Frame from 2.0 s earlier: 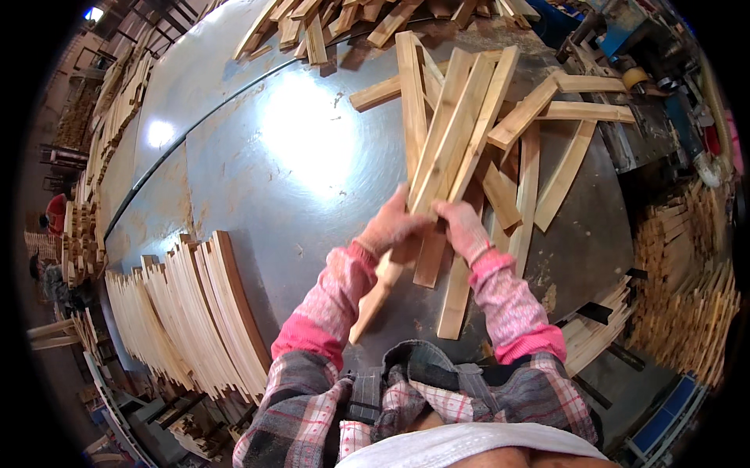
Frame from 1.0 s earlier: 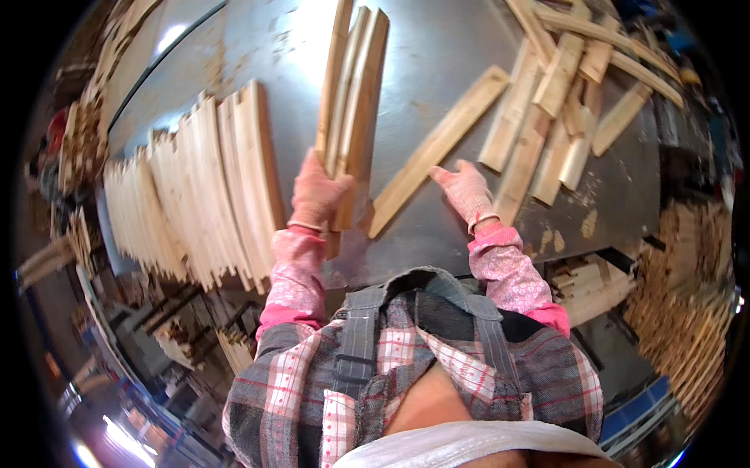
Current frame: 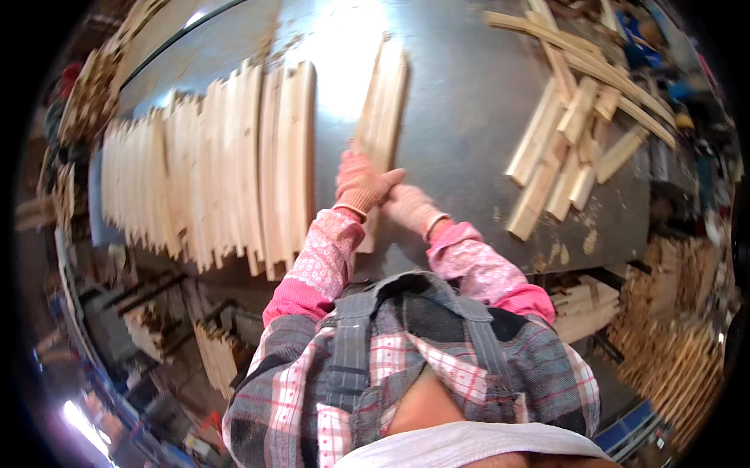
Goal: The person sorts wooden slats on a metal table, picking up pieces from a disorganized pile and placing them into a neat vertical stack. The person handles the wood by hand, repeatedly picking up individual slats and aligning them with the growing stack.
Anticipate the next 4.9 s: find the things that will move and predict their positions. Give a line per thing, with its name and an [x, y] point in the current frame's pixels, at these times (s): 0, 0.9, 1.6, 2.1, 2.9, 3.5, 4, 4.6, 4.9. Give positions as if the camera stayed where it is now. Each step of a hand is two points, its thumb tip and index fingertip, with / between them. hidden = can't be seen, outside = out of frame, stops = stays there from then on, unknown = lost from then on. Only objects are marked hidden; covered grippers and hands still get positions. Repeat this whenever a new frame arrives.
bundle of wooden slats: [375, 123] [331, 127] [368, 68] [368, 68] hidden hidden hidden hidden hidden
wooden slat: [390, 117] [335, 143] hidden hidden hidden hidden hidden hidden hidden
wooden slat: [545, 35] [545, 35] [473, 9] [463, 76] [330, 130] [344, 127] [348, 145] [357, 160] [361, 178]
pair of wooden slats: [578, 111] [584, 106] [584, 73] [557, 122] [387, 134] [353, 115] [349, 134] [368, 159] [374, 185]
wooden slat: hidden [550, 33] [550, 33] [550, 33] [550, 33] [387, 29] [381, 54] [388, 160] [388, 185]
wooden slat: hidden hidden hidden [405, 75] [405, 75] [405, 75] [391, 99] [396, 160] [396, 182]
left hand: [389, 173]/[354, 155] [333, 181]/[304, 155] [436, 18]/[434, 2] [432, 96]/[432, 106] [383, 160]/[364, 152] [370, 163]/[334, 146] [377, 159]/[334, 142] [382, 160]/[335, 145] [372, 154]/[339, 140]
right hand: [383, 198]/[390, 192] [536, 140]/[555, 135] [561, 138]/[589, 126] [521, 200]/[525, 183] [407, 240]/[415, 198] [435, 38]/[430, 18] [386, 93]/[408, 61] [395, 193]/[394, 177] [392, 193]/[405, 185]

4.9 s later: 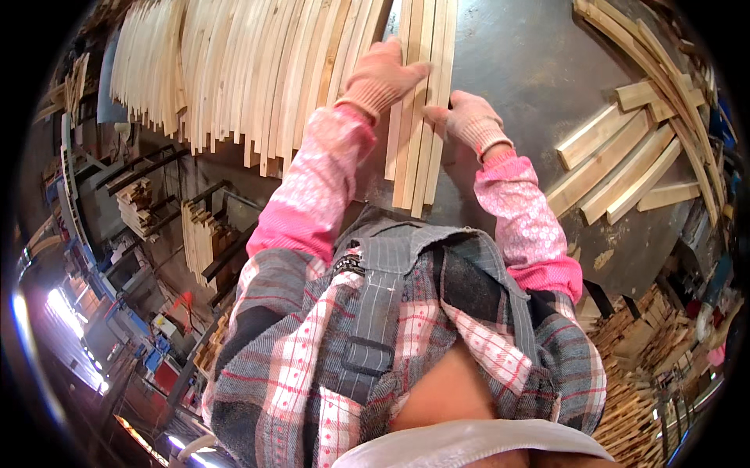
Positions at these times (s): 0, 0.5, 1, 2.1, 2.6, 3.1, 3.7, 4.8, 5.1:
wooden slat: [401, 88] [384, 80] [381, 54] hidden hidden hidden hidden hidden hidden
pair of wooden slats: [414, 99] [398, 81] [395, 52] hidden hidden hidden hidden hidden hidden
wooden slat: [429, 105] [416, 85] [423, 49] hidden hidden hidden hidden hidden hidden
wooden slat: [441, 105] [415, 78] [399, 43] [315, 35] hidden hidden hidden hidden hidden
wooden slat: hidden [644, 22] [644, 22] outside [605, 33] [551, 83] [500, 147] [562, 319] [560, 311]
wooden slat: hidden [604, 30] [604, 30] [604, 30] [604, 30] [604, 30] [475, 104] [532, 224] [466, 135]
left hand: [422, 66]/[388, 39] [378, 125]/[350, 93] [410, 111]/[380, 66] [399, 56]/[382, 28] [425, 56]/[405, 32] [429, 51]/[409, 28] [484, 78]/[478, 72] [571, 222]/[571, 207] [467, 114]/[435, 94]
right hand: [430, 116]/[447, 112] [414, 70]/[426, 66] [399, 75]/[419, 75] [589, 33]/[612, 35] [583, 47]/[591, 45] [537, 94]/[548, 79] [470, 128]/[477, 123] [551, 313]/[547, 313] [558, 301]/[554, 295]

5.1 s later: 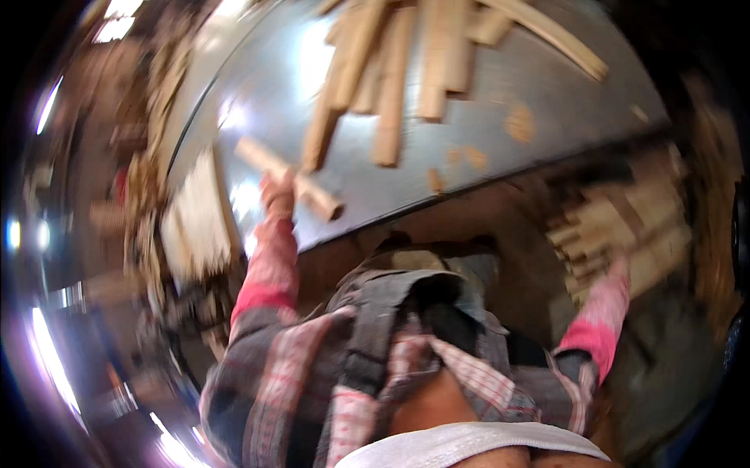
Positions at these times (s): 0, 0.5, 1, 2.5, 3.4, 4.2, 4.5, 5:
wooden slat: [287, 178] [292, 184] [287, 170] [274, 173] [275, 117] [275, 117] [275, 117] [302, 117]
bundle of wooden slats: hidden hidden hidden [237, 94] [223, 111] [275, 100] [277, 154] [271, 172]
wooden slat: hidden hidden [308, 98] [310, 94] [334, 105] [334, 99] [343, 108] [322, 119]
left hand: [302, 168]/[288, 172] [314, 182]/[294, 187] [297, 190]/[290, 179] [272, 187]/[266, 179] [224, 118]/[222, 117] [265, 103]/[271, 101] [265, 158]/[278, 153] [271, 191]/[273, 182]
right hand: [625, 251]/[620, 250] [475, 152]/[486, 138] [300, 171]/[318, 143] [288, 114]/[294, 92] [297, 130]/[312, 97] [297, 106]/[308, 97] [292, 112]/[305, 100] [290, 159]/[300, 125]

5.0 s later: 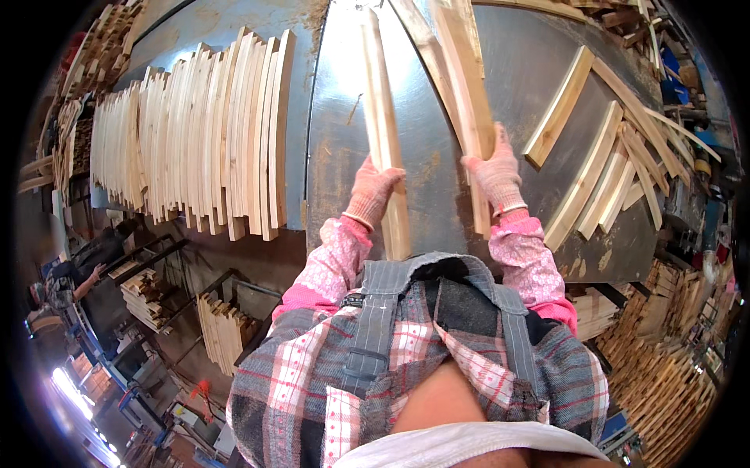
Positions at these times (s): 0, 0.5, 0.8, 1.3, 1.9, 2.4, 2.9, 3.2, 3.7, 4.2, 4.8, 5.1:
wooden slat: [463, 94] [379, 135] [358, 131] [322, 132] [300, 129] hidden hidden hidden hidden hidden hidden hidden
bundle of wooden slats: [382, 129] [367, 133] [349, 133] [310, 133] [296, 123] [295, 129] [295, 129] [295, 129] hidden hidden hidden hidden
wooden slat: [475, 111] [390, 133] [368, 136] [334, 138] [309, 130] hidden hidden hidden hidden hidden hidden hidden
wooden slat: [431, 58] [431, 58] [436, 67] [467, 87] [459, 93] [381, 85] [195, 142] [192, 129] [202, 146] stops
wooden slat: hidden [454, 33] [454, 33] [454, 33] [454, 33] [454, 33] outside outside [447, 47] [315, 73] [316, 55] [318, 78]
wooden slat: hidden [462, 90] [462, 90] [462, 90] [462, 90] [462, 90] [462, 90] [462, 90] [439, 104] [308, 117] stops
wooden slat: [533, 6] [533, 6] [533, 6] [533, 6] [533, 6] [533, 6] [533, 6] [533, 6] [533, 6] [533, 6] [530, 7] [534, 71]
left hand: [399, 173]/[391, 152] [400, 148]/[340, 128] [336, 120]/[349, 114] [300, 120]/[303, 116] [309, 139]/[276, 118] [387, 144]/[358, 119] [206, 177]/[207, 179] [213, 163]/[202, 162] [346, 111]/[327, 82] [318, 134]/[293, 105] [314, 140]/[290, 112] [318, 130]/[292, 104]
right hand: [464, 159]/[496, 128] [400, 168]/[412, 144] [465, 130]/[476, 102] [506, 114]/[474, 114] [488, 122]/[458, 128] [397, 186]/[397, 172] [459, 56]/[485, 42] [476, 53]/[485, 50] [425, 171]/[449, 142] [407, 98]/[416, 85] [460, 39]/[476, 30] [500, 132]/[534, 122]

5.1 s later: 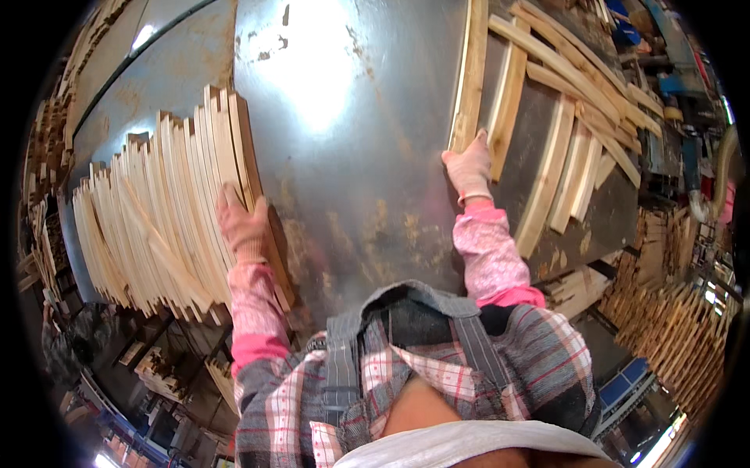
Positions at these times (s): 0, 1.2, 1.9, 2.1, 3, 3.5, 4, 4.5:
wooden slat: [471, 76] [319, 316] [153, 234] [155, 249] hidden hidden hidden hidden
wooden slat: [507, 99] [507, 99] [416, 143] [319, 198] [291, 169] hidden hidden hidden
wooden slat: hidden hidden [548, 80] [548, 80] [543, 76] [574, 84] outside hidden
wooden slat: hidden hidden hidden hidden [475, 6] [475, 6] [475, 6] outside
left hand: [261, 200]/[228, 182] [257, 222]/[248, 215] [179, 238]/[160, 236] [236, 197]/[204, 179] [312, 158]/[291, 122] [480, 72]/[490, 38] outside outside
right hand: [447, 150]/[483, 127] [432, 254]/[403, 239] [401, 235]/[405, 215] [342, 280]/[339, 257] [522, 69]/[509, 75] [557, 92]/[552, 96] [549, 22]/[559, 15] [538, 28]/[544, 23]

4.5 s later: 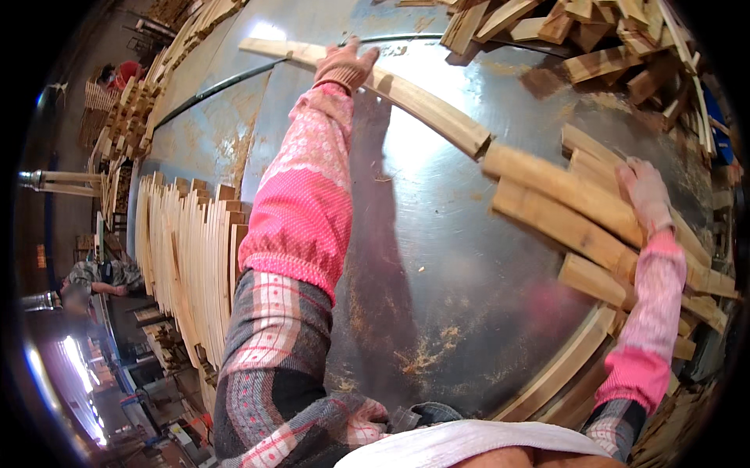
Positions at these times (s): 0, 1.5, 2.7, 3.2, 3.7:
wooden slat: [307, 55] [289, 287] [314, 300] hidden hidden
wooden slat: [428, 108] hidden [316, 133] [250, 304] [247, 314]
wooden slat: [568, 193] [408, 399] [408, 399] [408, 399] [443, 398]
left hand: [363, 54]/[339, 43] [277, 321]/[252, 292] [266, 338]/[242, 308] [267, 329]/[243, 295] [382, 380]/[386, 357]
right hand: [616, 163]/[627, 152] [281, 374]/[284, 354] [307, 169]/[324, 149] [273, 397]/[290, 387] [401, 398]/[421, 389]

